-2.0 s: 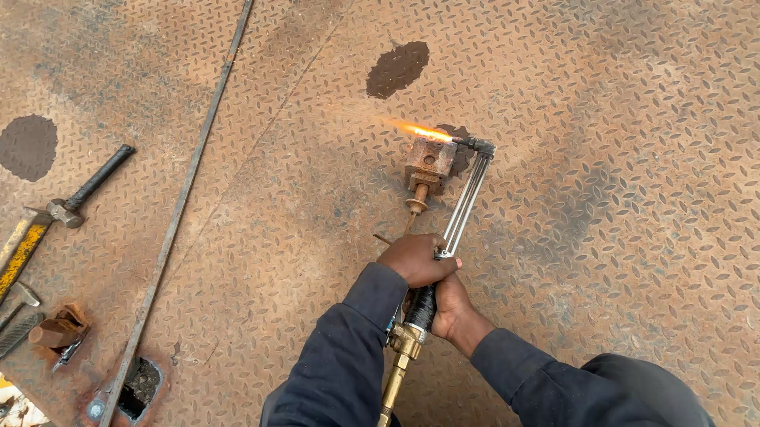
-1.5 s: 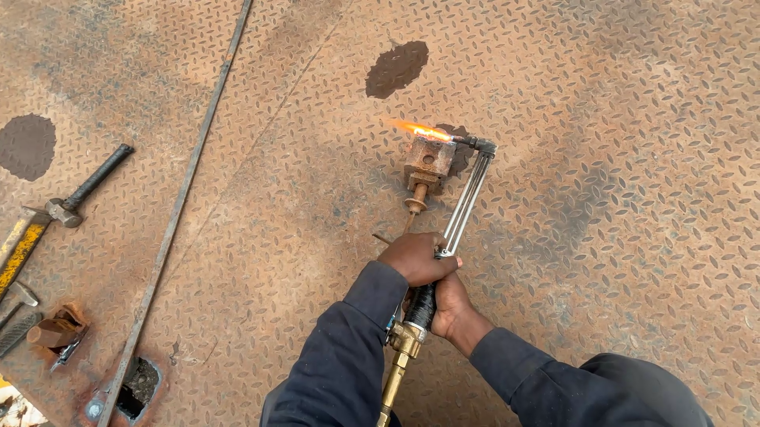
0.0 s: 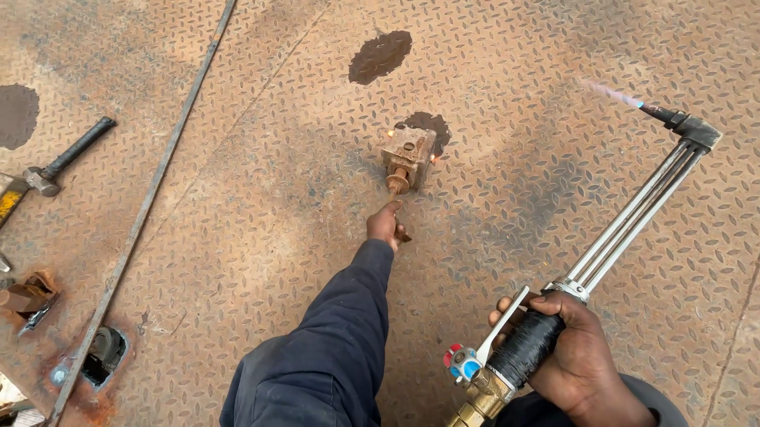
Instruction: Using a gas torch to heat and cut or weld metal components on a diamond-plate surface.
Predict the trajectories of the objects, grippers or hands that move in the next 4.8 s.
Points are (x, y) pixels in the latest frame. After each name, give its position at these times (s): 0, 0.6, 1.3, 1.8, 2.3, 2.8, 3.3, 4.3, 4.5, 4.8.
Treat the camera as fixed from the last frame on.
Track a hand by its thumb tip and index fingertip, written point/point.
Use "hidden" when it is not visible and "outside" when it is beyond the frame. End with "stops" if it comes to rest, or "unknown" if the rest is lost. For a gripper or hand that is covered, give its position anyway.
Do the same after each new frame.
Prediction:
gas cutting torch: (574, 282) (540, 265) (452, 262) (452, 261) stops
rusty metal block with shaft and handle: (401, 172) (436, 180) (427, 181) stops
left hand: (397, 201)/(397, 210) (421, 225)/(407, 236) (431, 265)/(429, 261) (454, 277)/(447, 263) (453, 280)/(450, 254) stops
right hand: (538, 300)/(525, 300) (508, 284)/(492, 291) (428, 272)/(422, 276) (434, 268)/(417, 277) (421, 279)/(409, 288) (424, 273)/(408, 284) stops

